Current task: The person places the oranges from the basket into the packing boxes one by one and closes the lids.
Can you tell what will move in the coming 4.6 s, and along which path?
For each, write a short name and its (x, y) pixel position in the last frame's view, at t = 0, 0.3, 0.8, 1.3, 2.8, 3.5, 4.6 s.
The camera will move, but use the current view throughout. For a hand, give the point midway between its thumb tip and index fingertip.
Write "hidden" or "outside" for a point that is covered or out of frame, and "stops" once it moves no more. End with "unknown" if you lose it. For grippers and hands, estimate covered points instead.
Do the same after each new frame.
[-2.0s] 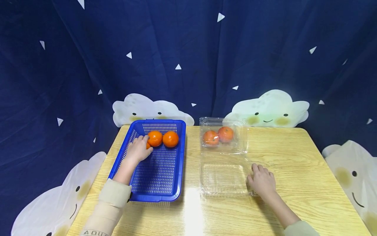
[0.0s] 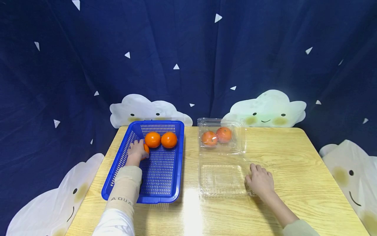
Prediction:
orange: (142, 150) (142, 150) (143, 153) (147, 148) (170, 137) (191, 141) (216, 154)
left hand: (147, 148) (147, 149) (148, 148) (152, 143) (176, 136) (196, 140) (221, 155)

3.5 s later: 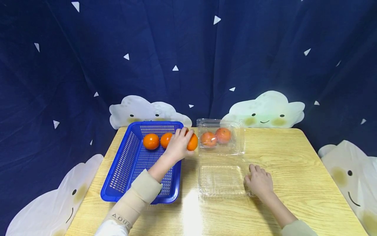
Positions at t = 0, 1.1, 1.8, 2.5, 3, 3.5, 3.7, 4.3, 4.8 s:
orange: (190, 142) (215, 155) (226, 156) (234, 164) (236, 169) stops
left hand: (195, 141) (220, 156) (230, 159) (238, 166) (240, 171) stops

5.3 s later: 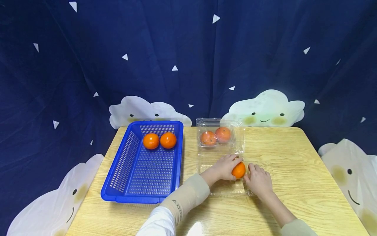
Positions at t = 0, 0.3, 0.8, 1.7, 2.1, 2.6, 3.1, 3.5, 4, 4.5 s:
left hand: (241, 169) (242, 162) (242, 152) (217, 133) (204, 130) (185, 130) (176, 134) (175, 137) stops

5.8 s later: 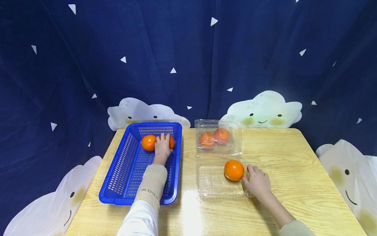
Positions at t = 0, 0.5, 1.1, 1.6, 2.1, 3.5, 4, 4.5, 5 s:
orange: (167, 142) (166, 142) (168, 135) (170, 132) (176, 130) (209, 153) (214, 163) (219, 174) (221, 181)
left hand: (173, 142) (171, 140) (171, 134) (175, 131) (179, 130) (212, 154) (218, 165) (222, 176) (225, 183)

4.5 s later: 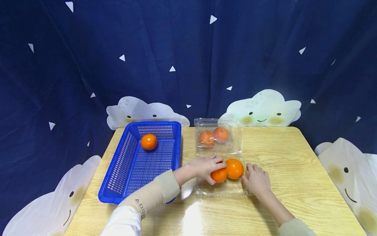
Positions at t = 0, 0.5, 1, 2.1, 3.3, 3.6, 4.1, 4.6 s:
orange: (219, 173) (221, 179) (222, 183) stops
left hand: (222, 175) (224, 181) (225, 185) (226, 184) (226, 177) (220, 169) (206, 153) (192, 140)

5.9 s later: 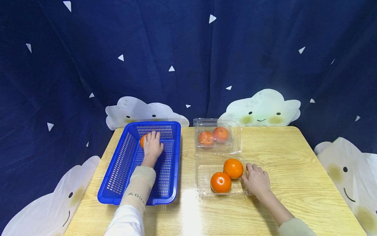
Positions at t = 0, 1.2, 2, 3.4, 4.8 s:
orange: (148, 142) (148, 141) (149, 140) (157, 140) (178, 129)
left hand: (162, 138) (156, 141) (155, 140) (163, 139) (181, 129)

